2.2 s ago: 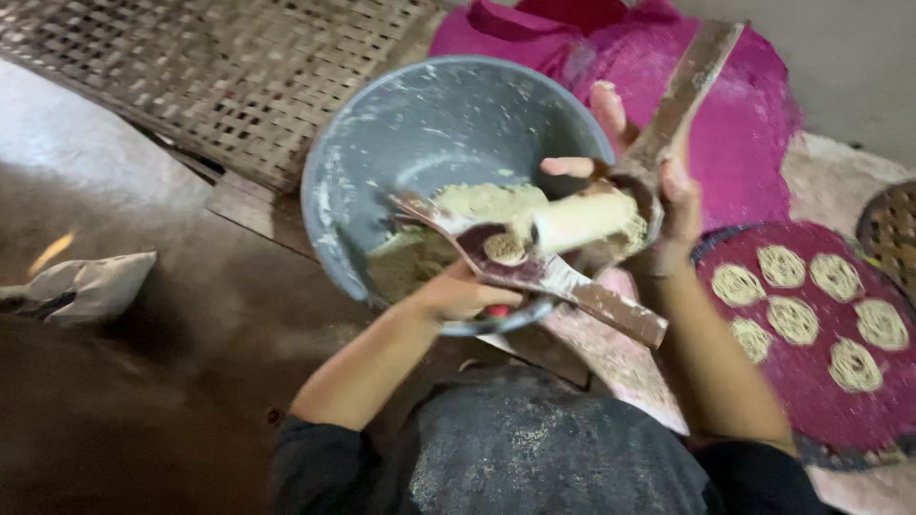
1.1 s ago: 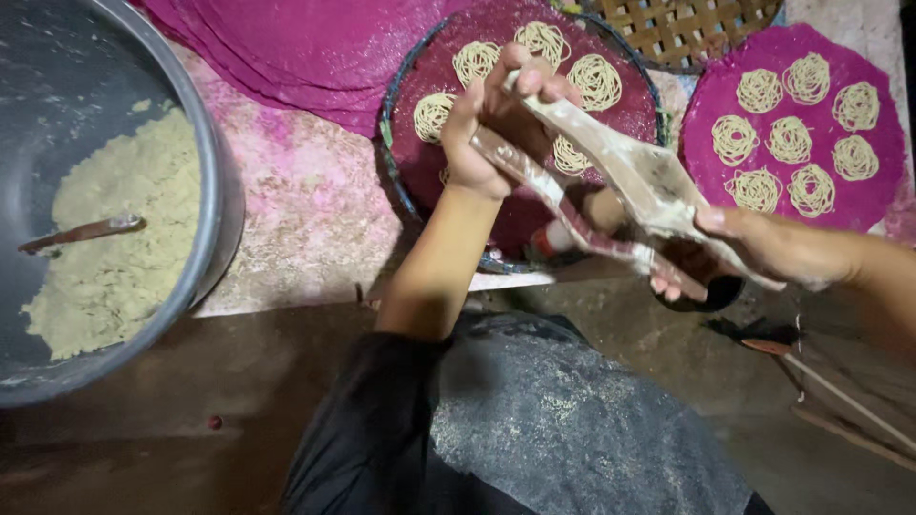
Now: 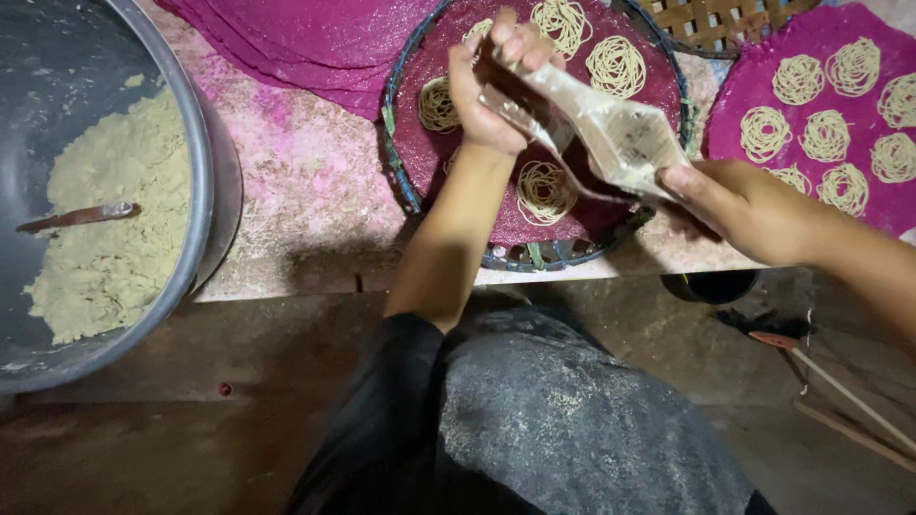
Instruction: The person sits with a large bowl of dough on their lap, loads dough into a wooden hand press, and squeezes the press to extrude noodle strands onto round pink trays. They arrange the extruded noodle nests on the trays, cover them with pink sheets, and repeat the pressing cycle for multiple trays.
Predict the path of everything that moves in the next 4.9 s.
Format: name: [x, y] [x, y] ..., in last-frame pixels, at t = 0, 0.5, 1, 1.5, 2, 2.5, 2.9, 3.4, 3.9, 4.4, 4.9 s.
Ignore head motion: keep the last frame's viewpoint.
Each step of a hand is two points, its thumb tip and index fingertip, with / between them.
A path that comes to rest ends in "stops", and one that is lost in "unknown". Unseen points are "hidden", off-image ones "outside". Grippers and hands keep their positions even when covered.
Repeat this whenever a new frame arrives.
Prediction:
wooden hand press: [613, 143] [619, 127] [705, 172] [767, 206] [789, 213] [777, 170] [805, 251] [887, 356] [896, 372] [867, 297] [832, 268]
round pink mesh sheet: [322, 17] [322, 17] [322, 17] [322, 17] [322, 17] [322, 17] outside outside outside [518, 80] [537, 105]
left hand: [472, 31]/[499, 45] [515, 111]/[538, 123] [510, 220]/[504, 196] [509, 191]/[510, 189] [481, 202]/[506, 163] [333, 77]/[324, 31] [336, 22]/[335, 22] outside outside [546, 157]/[591, 138] [580, 196]/[622, 164]
right hand: [670, 172]/[684, 219] [669, 165]/[656, 190] [741, 247]/[661, 221] [787, 292]/[722, 234] [807, 299]/[733, 227] [783, 250]/[704, 194] [789, 327]/[725, 260] [833, 424]/[772, 341] [840, 437]/[786, 348] [826, 376]/[768, 293] [808, 351]/[741, 279]

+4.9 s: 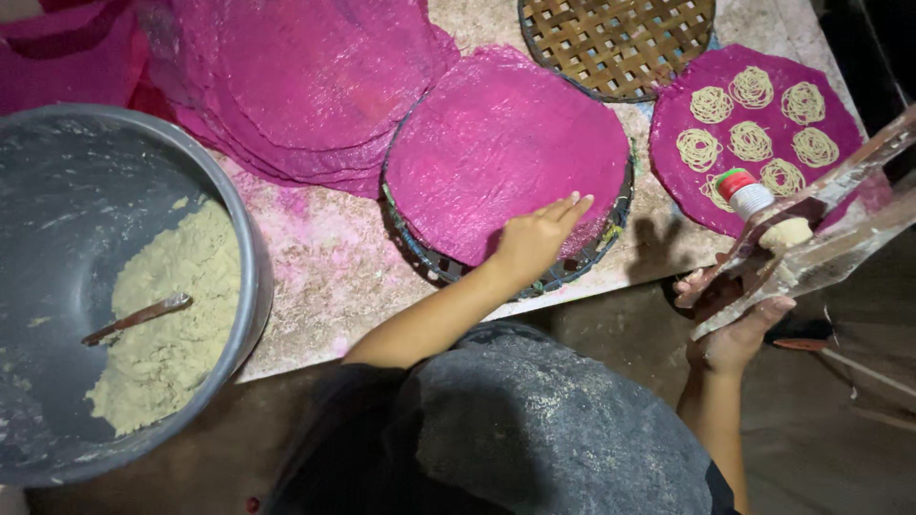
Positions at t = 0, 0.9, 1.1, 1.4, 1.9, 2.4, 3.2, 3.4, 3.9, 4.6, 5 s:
wooden hand press: [787, 239] [495, 185] [512, 188] [491, 184] [509, 160] [522, 146] [451, 123] [441, 141] [447, 121] [363, 175] [306, 394]
left hand: [562, 227]/[589, 194] [361, 120]/[397, 131] [382, 127]/[414, 140] [357, 123]/[394, 135] [416, 115]/[466, 126] [428, 167]/[433, 147] [313, 90]/[350, 104] [300, 101]/[340, 116] [370, 89]/[419, 94] [396, 218]/[386, 183] [280, 372]/[312, 335]
right hand: [794, 313]/[720, 268] [541, 202]/[557, 235] [549, 197]/[574, 229] [530, 196]/[551, 221] [552, 176]/[564, 197] [565, 165]/[576, 202] [488, 122]/[513, 137] [479, 137]/[502, 159] [490, 121]/[511, 147] [449, 194]/[434, 162] [334, 383]/[356, 345]

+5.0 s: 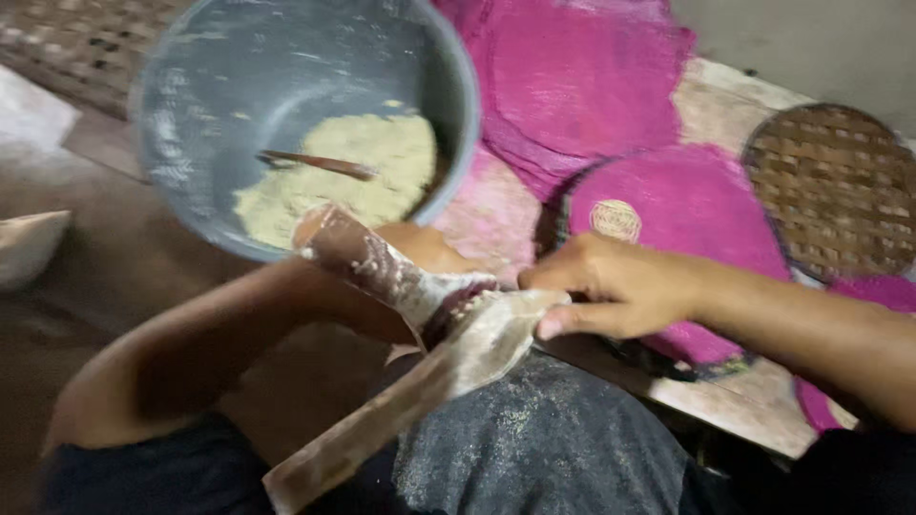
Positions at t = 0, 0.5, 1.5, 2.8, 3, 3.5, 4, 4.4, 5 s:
wooden hand press: [458, 326] [328, 190] [231, 134] [254, 113] [229, 100] [186, 121] [179, 124] [200, 118] [283, 135]
thin brown spatula: [318, 163] [298, 130] [238, 28] [238, 51] [249, 75] [313, 157] [326, 213] [346, 185] [216, 96]
left hand: [432, 294]/[464, 283] [254, 194]/[291, 193] [221, 190]/[235, 166] [286, 155]/[200, 65] [275, 143]/[160, 43] [219, 133]/[172, 95] [215, 130]/[181, 106] [233, 135]/[177, 84] [284, 158]/[280, 118]
right hand: [538, 336]/[543, 318] [428, 122]/[406, 117] [384, 97]/[356, 70] [355, 114]/[330, 75] [375, 112]/[328, 79] [397, 180]/[375, 163] [380, 246]/[382, 240] [419, 201]/[411, 202] [335, 106]/[343, 114]

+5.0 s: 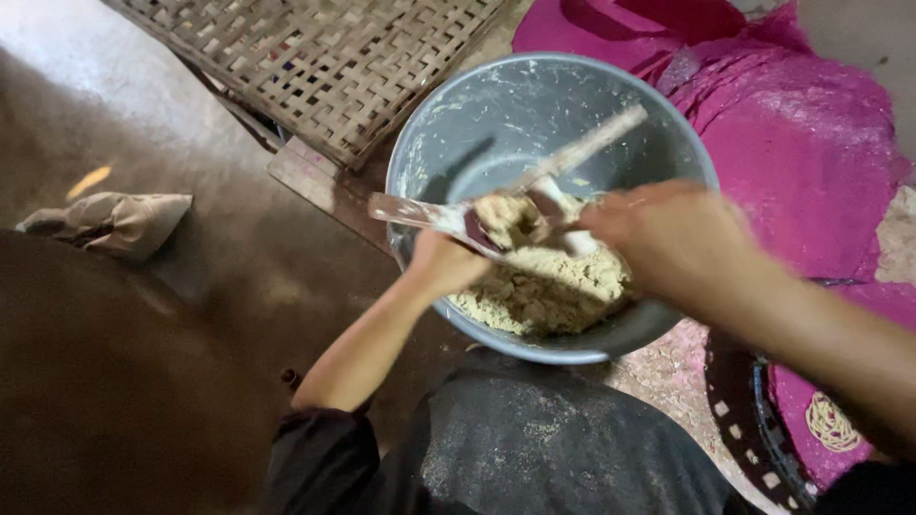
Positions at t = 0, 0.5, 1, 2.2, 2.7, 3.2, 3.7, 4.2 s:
wooden hand press: [508, 215] [488, 206] [472, 178] [507, 203] [511, 205] [482, 175] [465, 163] [577, 236]
thin brown spatula: [572, 225] [556, 218] [588, 190] [576, 214] [572, 213] [526, 227] [515, 249] hidden
left hand: [505, 238]/[506, 197] [482, 238]/[485, 179] [491, 208]/[471, 157] [499, 222]/[506, 177] [512, 233]/[509, 169] [491, 200]/[468, 143] [474, 180]/[460, 123] [535, 291]/[551, 282]
right hand: [621, 223]/[620, 229] [653, 228]/[652, 228] [668, 221]/[671, 212] [649, 222]/[628, 212] [620, 212]/[595, 187] [549, 265]/[532, 219] [535, 274]/[523, 238] [673, 188]/[636, 122]

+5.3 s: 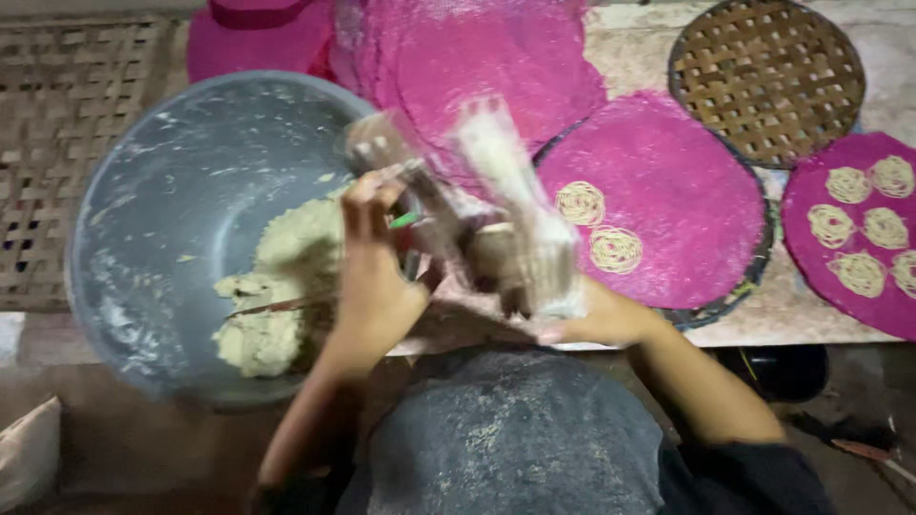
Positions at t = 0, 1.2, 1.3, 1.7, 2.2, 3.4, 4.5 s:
wooden hand press: [494, 229] [652, 254] [664, 252] [623, 197] [618, 190] [633, 203] [628, 136]
left hand: [435, 260]/[401, 189] [522, 167]/[587, 129] [539, 158]/[606, 113] [515, 125]/[534, 129] [509, 119]/[532, 128] [501, 132]/[557, 110] [509, 62]/[542, 81]
right hand: [544, 342]/[511, 285] [718, 261]/[661, 304] [720, 264]/[675, 307] [679, 220]/[688, 241] [665, 209]/[672, 243] [692, 207]/[673, 242] [674, 144]/[683, 180]

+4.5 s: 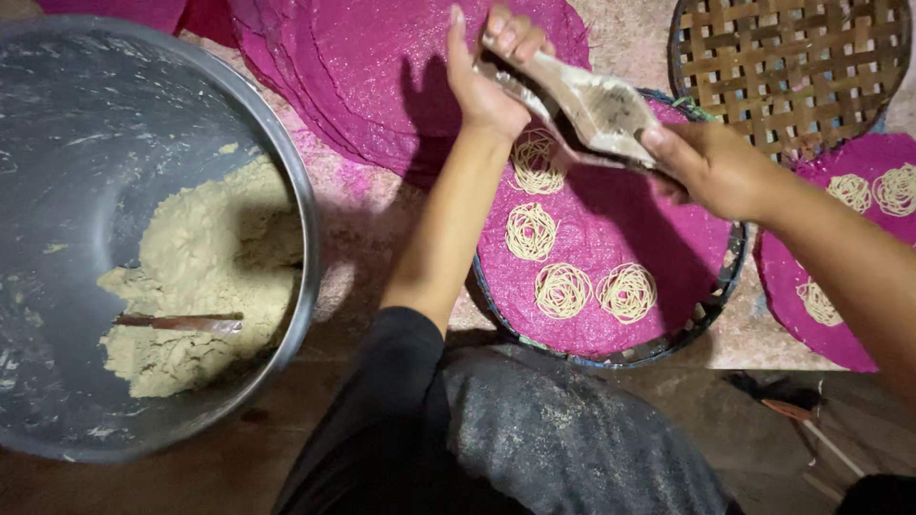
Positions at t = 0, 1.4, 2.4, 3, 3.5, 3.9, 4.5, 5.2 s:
wooden hand press: [594, 117] [629, 116] [656, 79] [580, 63] [274, 404] [111, 357] outside outside
thin brown spatula: [179, 323] [179, 323] [179, 323] [179, 323] [179, 323] [179, 323] [192, 266] [214, 303]
left hand: [449, 1]/[491, 34] outside/[548, 20] [581, 25]/[622, 84] [540, 134]/[537, 82] [217, 472]/[241, 428] [82, 414]/[105, 384] [10, 318]/outside [25, 313]/outside
right hand: [648, 134]/[655, 172] [681, 133]/[678, 176] [707, 108]/[691, 131] [648, 163]/[645, 134] [372, 435]/[405, 387] [265, 272]/[253, 244] [250, 263]/[240, 251] [267, 317]/[267, 306]

